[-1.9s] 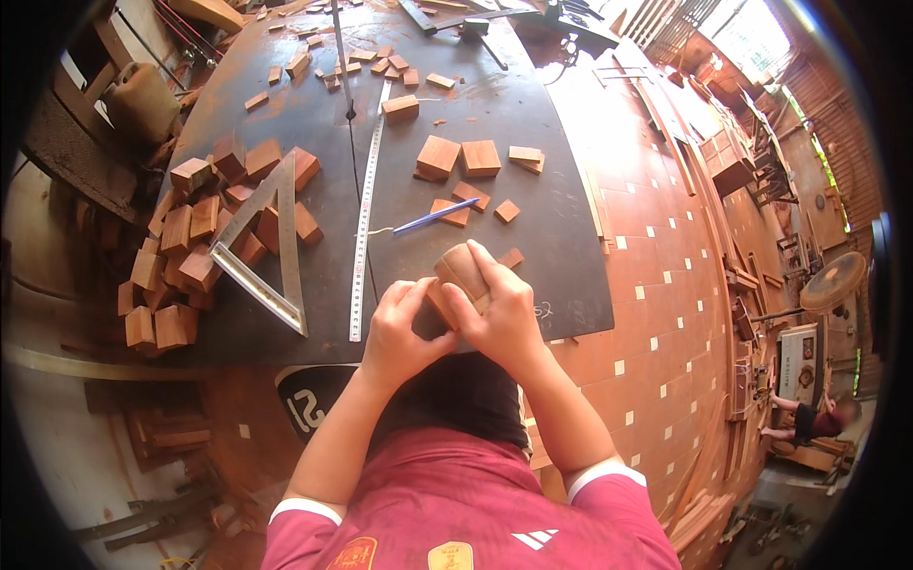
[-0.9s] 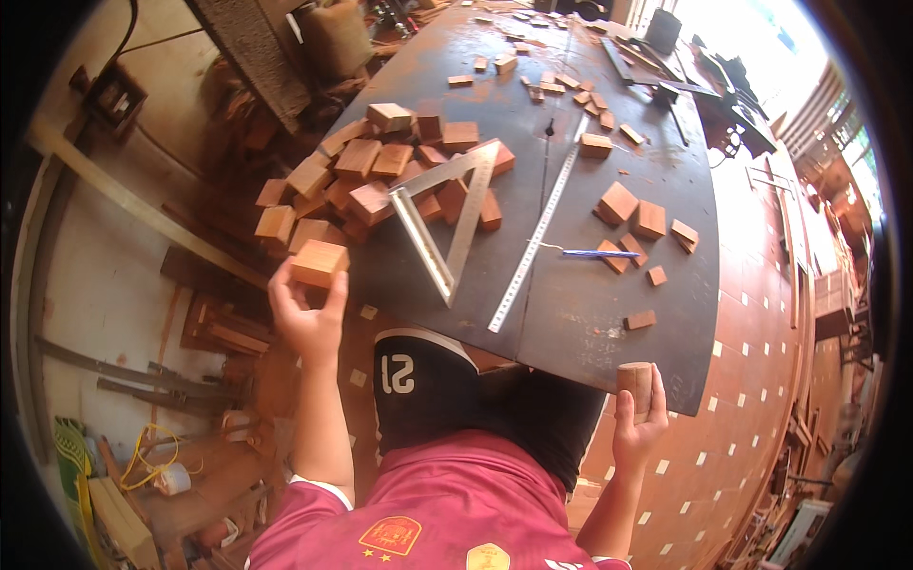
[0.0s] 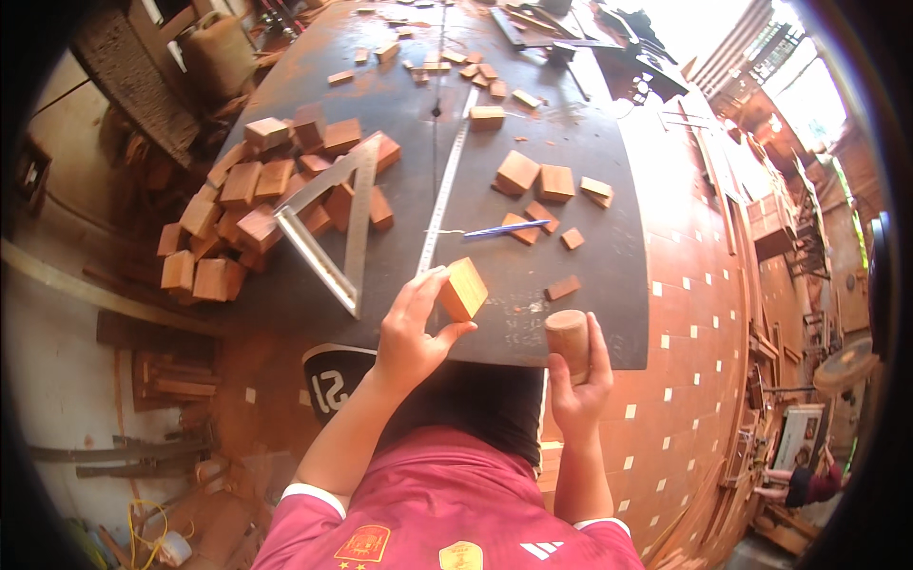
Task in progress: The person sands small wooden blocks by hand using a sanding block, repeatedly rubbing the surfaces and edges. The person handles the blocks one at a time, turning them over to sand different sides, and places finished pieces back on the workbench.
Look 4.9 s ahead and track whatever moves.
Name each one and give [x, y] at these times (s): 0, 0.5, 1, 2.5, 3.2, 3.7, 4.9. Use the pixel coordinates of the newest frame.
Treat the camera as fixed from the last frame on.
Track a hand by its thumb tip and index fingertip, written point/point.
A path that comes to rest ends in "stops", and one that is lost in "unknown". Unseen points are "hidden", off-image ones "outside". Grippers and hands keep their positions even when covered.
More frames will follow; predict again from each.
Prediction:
small reddish wooden block: [461, 289] [455, 318] [468, 322] [485, 327] [485, 326] [489, 326] [492, 327]
cylindrical sanding block: [568, 343] [557, 349] [545, 349] [519, 346] [518, 321] [521, 317] [531, 342]
left hand: [469, 328]/[442, 273] [450, 327]/[431, 292] [478, 350]/[449, 303] [494, 352]/[482, 300] [499, 351]/[485, 299] stops
right hand: [550, 357]/[588, 317] [539, 360]/[575, 318] [529, 363]/[564, 320] [499, 358]/[543, 311] [503, 337]/[543, 289] [505, 331]/[544, 284] [514, 351]/[549, 308]

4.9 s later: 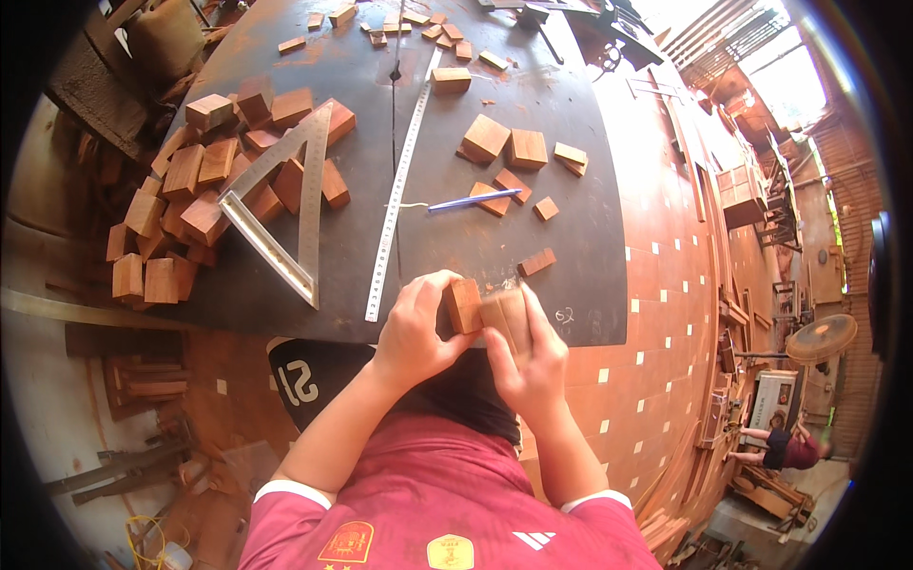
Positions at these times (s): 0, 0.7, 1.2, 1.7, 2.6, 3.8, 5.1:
small reddish wooden block: [462, 306] [460, 303] [465, 305] [465, 306] [463, 303] [460, 299] [503, 276]
cylindrical sanding block: [505, 322] [494, 311] [510, 327] [511, 328] [509, 325] [499, 300] [592, 369]
left hand: [476, 329]/[455, 275] [474, 325]/[456, 274] [477, 326]/[455, 273] [475, 327]/[455, 275] [472, 324]/[452, 273] [473, 324]/[454, 270] [498, 300]/[510, 239]
right hand: [488, 333]/[524, 284] [477, 323]/[514, 272] [493, 330]/[522, 284] [490, 332]/[526, 286] [489, 329]/[528, 282] [480, 313]/[518, 266] [581, 371]/[607, 352]

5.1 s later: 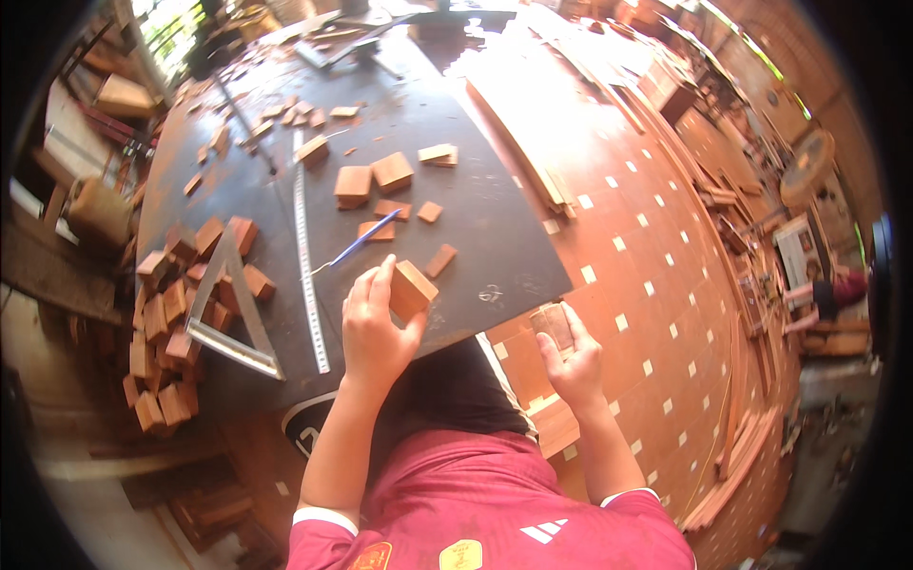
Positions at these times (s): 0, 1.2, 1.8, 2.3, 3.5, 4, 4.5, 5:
small reddish wooden block: [411, 289] [398, 320] [385, 334] stops
cylindrical sanding block: [552, 328] [536, 344] [421, 332] [415, 322] [421, 326] [422, 336] [411, 336] [446, 292]
left hand: [422, 311]/[397, 257] [407, 337]/[385, 287] [404, 352]/[370, 315] [410, 353]/[374, 315] [407, 350]/[372, 317] [407, 355]/[372, 318] [401, 352]/[371, 319] [408, 351]/[370, 315]
right hand: [538, 336]/[561, 305] [520, 361]/[550, 313] [409, 349]/[419, 294] [408, 340]/[416, 281] [412, 343]/[416, 287] [414, 353]/[419, 296] [399, 356]/[405, 299] [457, 280]/[438, 269]

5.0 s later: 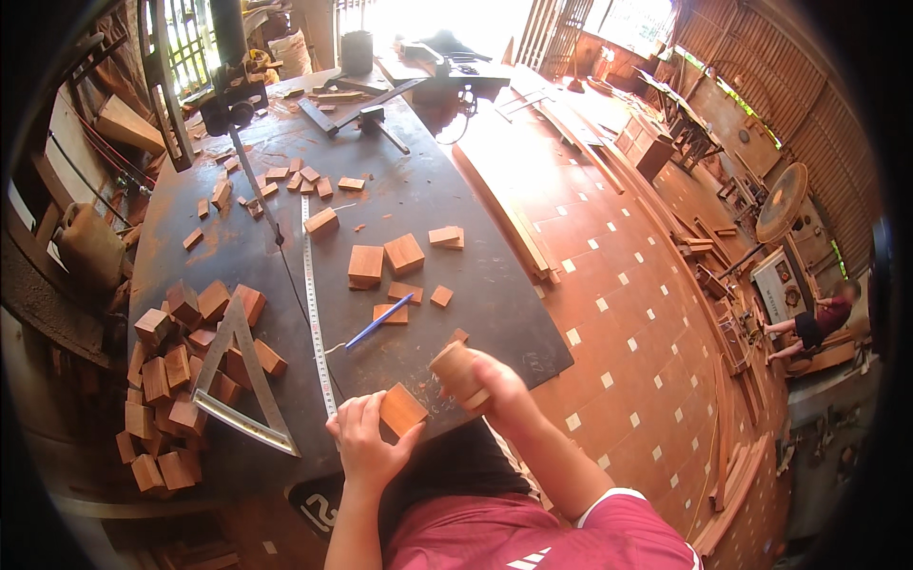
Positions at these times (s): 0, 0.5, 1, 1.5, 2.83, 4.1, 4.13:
cylindrical sanding block: [459, 373] [485, 371] [420, 378] [425, 392] [430, 408] stops
right hand: [472, 363]/[449, 350] [509, 364]/[469, 351] [434, 399]/[417, 354] [443, 411]/[420, 372] [446, 420]/[422, 383] [441, 422]/[420, 387] [437, 417]/[417, 382]

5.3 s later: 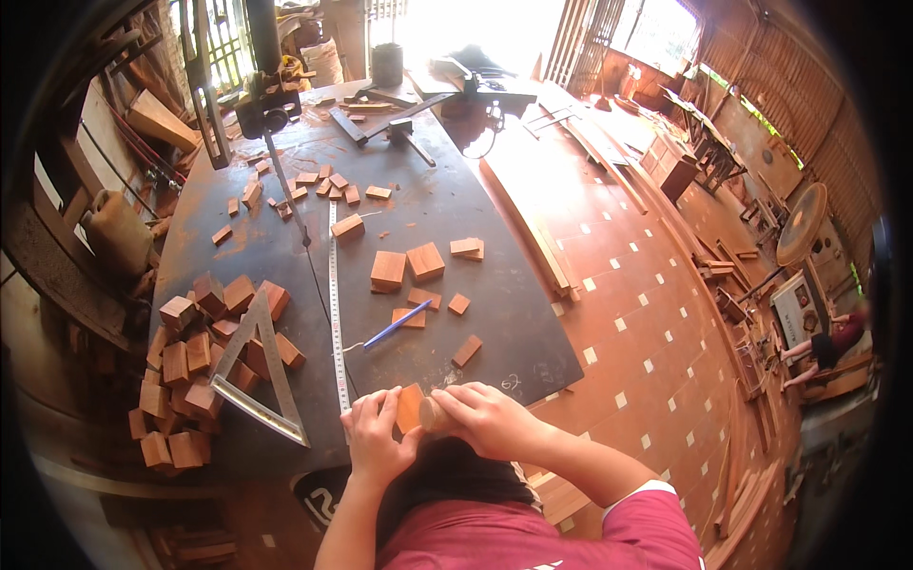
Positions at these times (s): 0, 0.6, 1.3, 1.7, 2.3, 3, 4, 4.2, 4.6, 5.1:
cylindrical sanding block: [441, 413] [425, 390] [436, 408] [441, 411] [426, 381] [499, 359] [483, 403] [453, 401] [427, 418] [435, 400]
right hand: [450, 425]/[435, 389] [439, 412]/[426, 373] [448, 422]/[434, 384] [451, 427]/[435, 385] [440, 405]/[425, 363] [493, 380]/[494, 336] [475, 423]/[484, 379] [449, 421]/[453, 374] [440, 440]/[430, 394] [438, 426]/[435, 380]

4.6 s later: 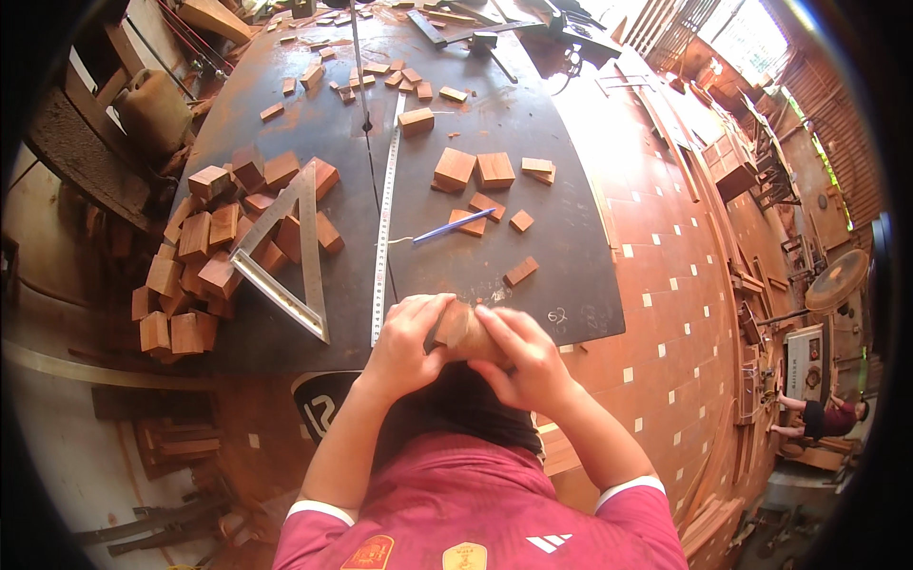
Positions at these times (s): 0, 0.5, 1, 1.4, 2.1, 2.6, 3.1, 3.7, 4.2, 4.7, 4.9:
small reddish wooden block: [444, 322] [449, 326] [452, 315] [452, 327] [454, 317] [448, 325] [454, 329] [462, 319] [472, 311] stops
cylindrical sanding block: [468, 332] [480, 315] [470, 341] [486, 308] [468, 341] [472, 329] [486, 308] [535, 315] [528, 324] [516, 328] [499, 348]
left hand: [450, 345]/[451, 297] [457, 345]/[455, 297] [454, 346]/[451, 297] [459, 347]/[455, 297] [455, 347]/[455, 297] [454, 349]/[458, 298] [453, 346]/[458, 297] [490, 346]/[445, 291] [493, 340]/[458, 283] [478, 339]/[471, 285] [470, 338]/[470, 287]
right hand: [474, 360]/[479, 306] [474, 345]/[487, 291] [470, 362]/[482, 310] [475, 345]/[488, 292] [473, 361]/[480, 306] [475, 353]/[483, 300] [477, 347]/[487, 291] [515, 341]/[541, 293] [515, 342]/[541, 297] [501, 351]/[529, 304] [490, 366]/[513, 321]

